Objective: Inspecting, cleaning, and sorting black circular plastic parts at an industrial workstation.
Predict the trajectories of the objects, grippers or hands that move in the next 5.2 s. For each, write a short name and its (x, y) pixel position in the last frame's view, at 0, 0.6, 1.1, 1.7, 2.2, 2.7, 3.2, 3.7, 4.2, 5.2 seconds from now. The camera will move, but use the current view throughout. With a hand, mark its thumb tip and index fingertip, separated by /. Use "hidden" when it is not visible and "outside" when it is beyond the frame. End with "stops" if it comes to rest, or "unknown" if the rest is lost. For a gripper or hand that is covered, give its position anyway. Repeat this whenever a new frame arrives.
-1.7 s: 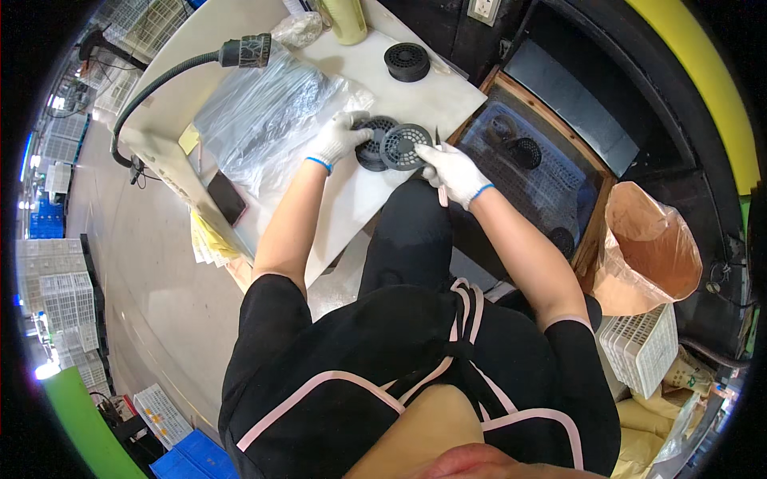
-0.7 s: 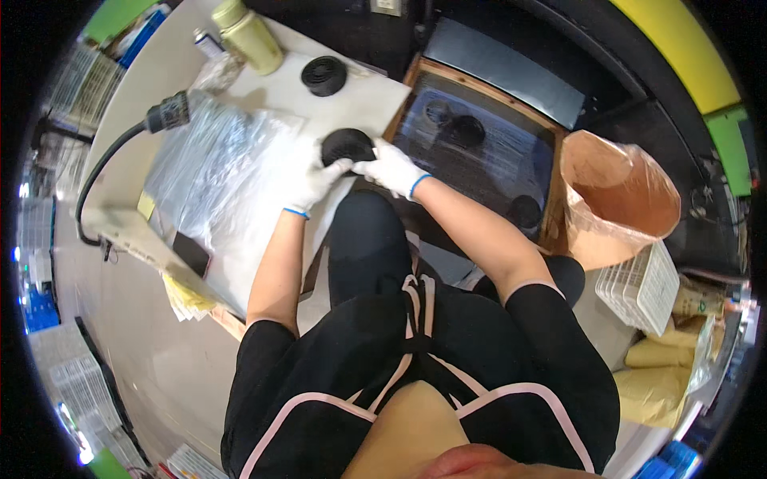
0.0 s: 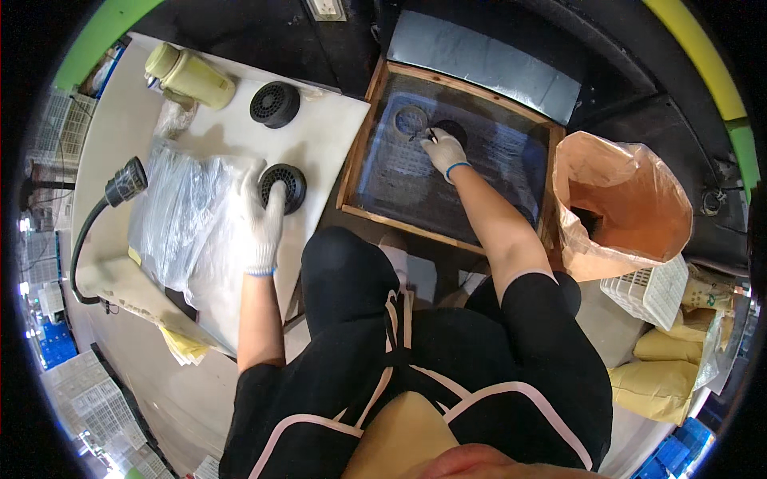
pink-handled trimming knife: (430, 135) (448, 172) (488, 270) (471, 299) (502, 282) (480, 293) (467, 295) (456, 277) (466, 250) (480, 207)
black perforated disc: (449, 134) (462, 232) (442, 395) (437, 408) (451, 395) (441, 404) (428, 407) (412, 367) (286, 192) hidden
black perforated disc: (515, 220) (515, 220) (515, 220) (515, 220) (515, 220) (515, 220) (515, 220) (515, 220) (515, 220) (429, 213)
left hand: (276, 192)/(260, 167) (435, 194)/(438, 181) (425, 275)/(432, 266) (429, 291)/(431, 283) (456, 259)/(453, 269) (436, 278)/(439, 278) (409, 259)/(419, 281) (409, 248)/(417, 254) (275, 174)/(261, 163) (400, 242)/(409, 220)
right hand: (421, 139)/(427, 139) (527, 187)/(524, 181) (498, 277)/(494, 257) (476, 308)/(472, 295) (465, 287)/(438, 277) (439, 303)/(433, 292) (431, 301)/(418, 298) (437, 275)/(412, 277) (418, 258)/(412, 258) (455, 217)/(454, 216)

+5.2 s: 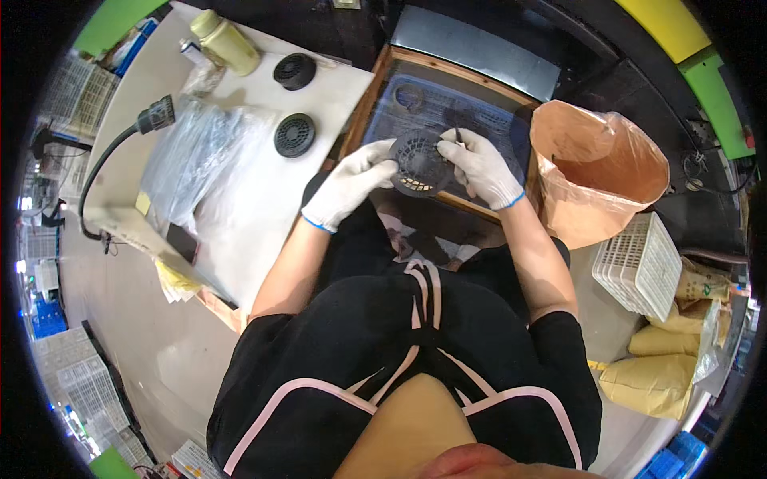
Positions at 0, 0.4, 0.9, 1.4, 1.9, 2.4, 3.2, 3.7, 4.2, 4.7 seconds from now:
pink-handled trimming knife: (460, 144) (438, 193) (437, 165) (457, 155) (424, 184) (408, 225) (462, 182) hidden hidden hidden
black perforated disc: (419, 164) (401, 186) (400, 201) (411, 168) (381, 164) (383, 208) (300, 127) hidden hidden hidden
black perforated disc: hidden hidden hidden hidden hidden hidden hidden hidden (450, 161) (423, 219)
left hand: (390, 163)/(399, 153) (384, 168)/(393, 160) (361, 134)/(383, 146) (383, 147)/(392, 149) (325, 144)/(365, 138) (361, 161)/(377, 171) (311, 128)/(304, 116) (409, 192)/(407, 184) (413, 179)/(410, 166) (421, 187)/(421, 190)
right hand: (438, 149)/(439, 154) (420, 159)/(409, 177) (415, 164)/(403, 166) (429, 151)/(425, 160) (407, 142)/(399, 160) (398, 172)/(377, 188) (442, 182)/(448, 185) (412, 169)/(422, 136) (460, 151)/(459, 148) (428, 184)/(423, 194)

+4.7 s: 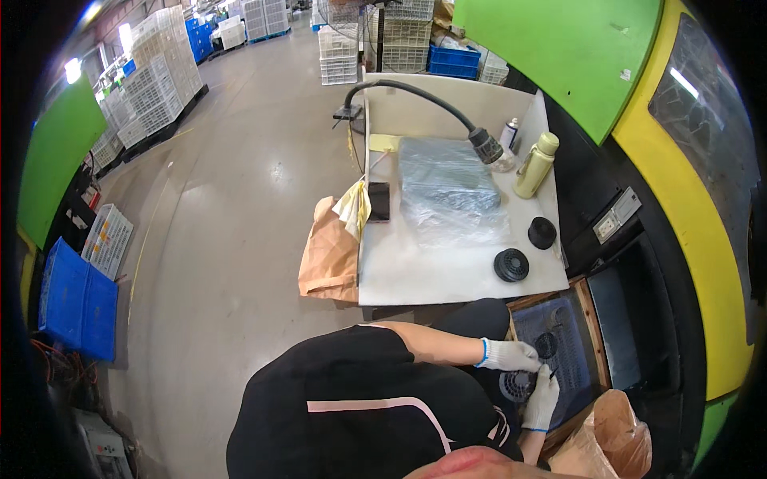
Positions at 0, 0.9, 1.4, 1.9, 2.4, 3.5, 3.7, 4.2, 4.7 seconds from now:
pink-handled trimming knife: hidden hidden hidden hidden (515, 365) (555, 363) (585, 373) (594, 414) (594, 378)
black perforated disc: (518, 382) (557, 337) (553, 339) (529, 344) (515, 263) hidden hidden hidden hidden
black perforated disc: (546, 345) hidden hidden hidden hidden (563, 337) (575, 353) (571, 339) (574, 351)
left hand: (539, 365)/(532, 367) (551, 306)/(554, 317) (554, 312)/(552, 321) (544, 322)/(543, 328) (526, 263)/(520, 256) (526, 339)/(529, 335) (558, 352)/(558, 352) (571, 331)/(569, 338) (572, 336)/(575, 335)
right hand: (547, 367)/(534, 369) (572, 336)/(560, 339) (572, 336)/(559, 341) (558, 336)/(542, 339) (524, 347)/(517, 348) (562, 349)/(557, 352) (578, 362)/(573, 362) (625, 407)/(622, 393) (584, 363)/(577, 360)

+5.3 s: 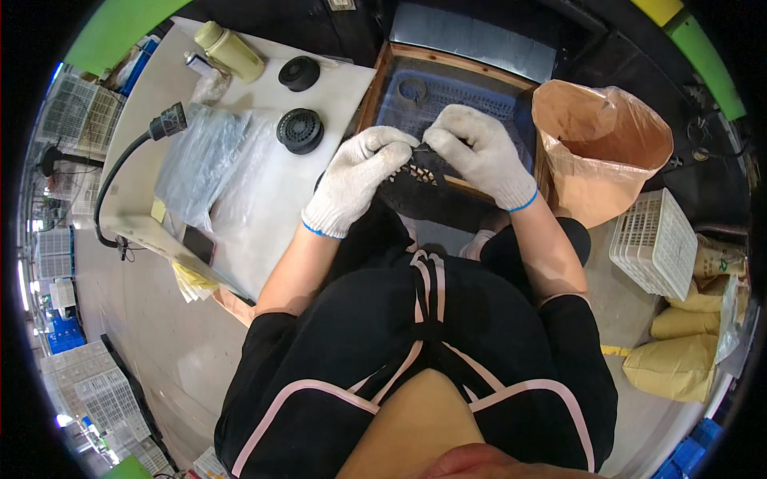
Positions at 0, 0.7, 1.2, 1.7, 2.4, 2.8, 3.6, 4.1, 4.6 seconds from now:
pink-handled trimming knife: (423, 147) (417, 150) (454, 127) (463, 127) (435, 134) (437, 141) (440, 153) (418, 181) (461, 147)
black perforated disc: (412, 182) (400, 192) (396, 138) (396, 145) (405, 177) (412, 139) (398, 153) (388, 167) (382, 135)
left hand: (404, 153)/(413, 148) (397, 151)/(404, 147) (369, 100)/(378, 100) (356, 100)/(380, 93) (408, 116)/(415, 122) (386, 111)/(400, 119) (360, 112)/(384, 118) (339, 119)/(365, 129) (355, 135)/(364, 126)
right hand: (429, 140)/(432, 142) (421, 145)/(424, 148) (437, 122)/(428, 134) (435, 124)/(421, 131) (406, 137)/(406, 148) (424, 119)/(422, 129) (426, 115)/(415, 133) (410, 122)/(386, 138) (450, 100)/(432, 119)

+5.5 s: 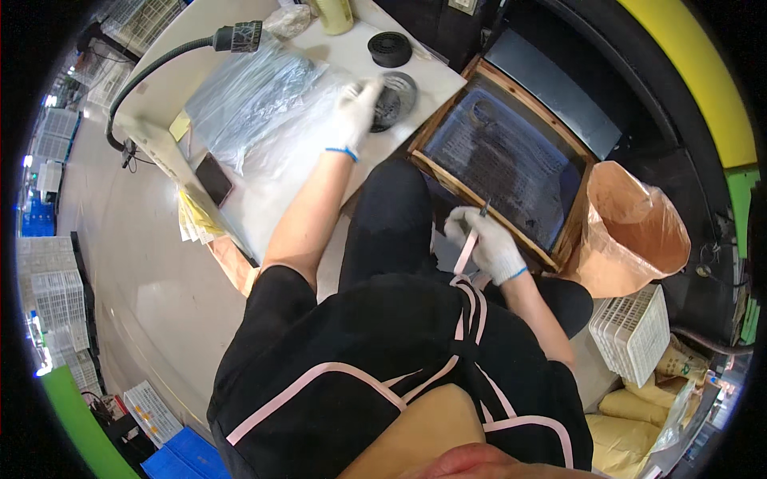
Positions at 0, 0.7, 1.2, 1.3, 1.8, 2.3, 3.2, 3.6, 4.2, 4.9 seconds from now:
stack of black perforated discs: (382, 111) (408, 126) (406, 120) (414, 126) (447, 252) (461, 288) (459, 295) (461, 295) (457, 291) (460, 288)
pink-handled trimming knife: (472, 237) (441, 163) (463, 186) (468, 191) (500, 230) (517, 267) (506, 277) (508, 268) (502, 263) (500, 264)
left hand: (381, 85)/(383, 88) (404, 130)/(395, 94) (399, 124)/(394, 107) (391, 117)/(406, 113) (421, 195)/(457, 208) (430, 218)/(470, 235) (420, 223)/(465, 235) (410, 225)/(461, 235) (400, 215)/(455, 227) (403, 210)/(457, 225)
right hand: (471, 203)/(454, 211) (412, 137)/(416, 133) (411, 138)/(423, 123) (411, 143)/(429, 125) (473, 229)/(465, 206) (492, 259)/(483, 249) (479, 277)/(471, 253) (484, 273)/(478, 252) (480, 271)/(470, 245) (478, 271)/(468, 243)

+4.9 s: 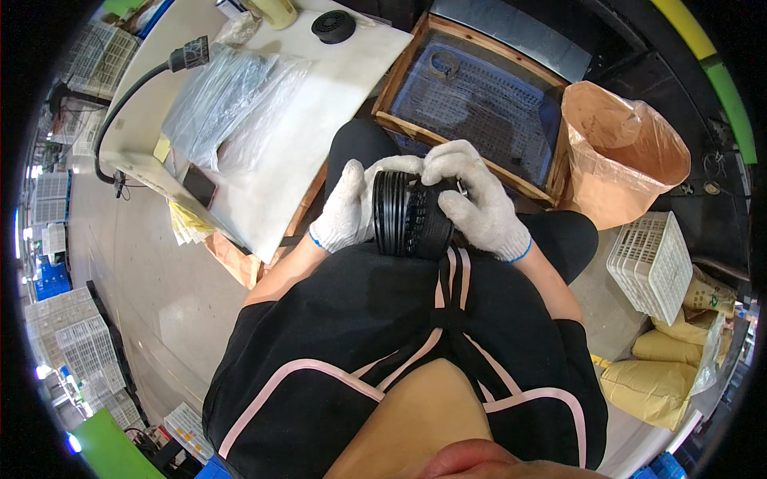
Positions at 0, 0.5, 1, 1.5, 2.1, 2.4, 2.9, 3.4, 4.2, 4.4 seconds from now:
stack of black perforated discs: (410, 214) (408, 216) (409, 217) (409, 217) (407, 218) (406, 218) (401, 175) (395, 163) (386, 141) (345, 72)
pink-handled trimming knife: (460, 188) (453, 192) (452, 194) (453, 195) (449, 194) (445, 192) (457, 152) (433, 152) (437, 148) (458, 148)
left hand: (348, 155)/(415, 163) (341, 157)/(408, 160) (347, 157)/(413, 158) (346, 156)/(412, 157) (346, 160)/(409, 160) (347, 166)/(406, 151) (393, 176)/(402, 142) (396, 172)/(389, 135) (378, 134)/(385, 122) (338, 68)/(347, 65)
right hand: (439, 200)/(420, 173) (432, 207)/(410, 181) (428, 212)/(400, 173) (426, 213)/(402, 180) (421, 213)/(402, 180) (418, 212)/(406, 182) (433, 157)/(434, 132) (410, 163)/(415, 156) (419, 151)/(417, 152) (442, 151)/(436, 151)

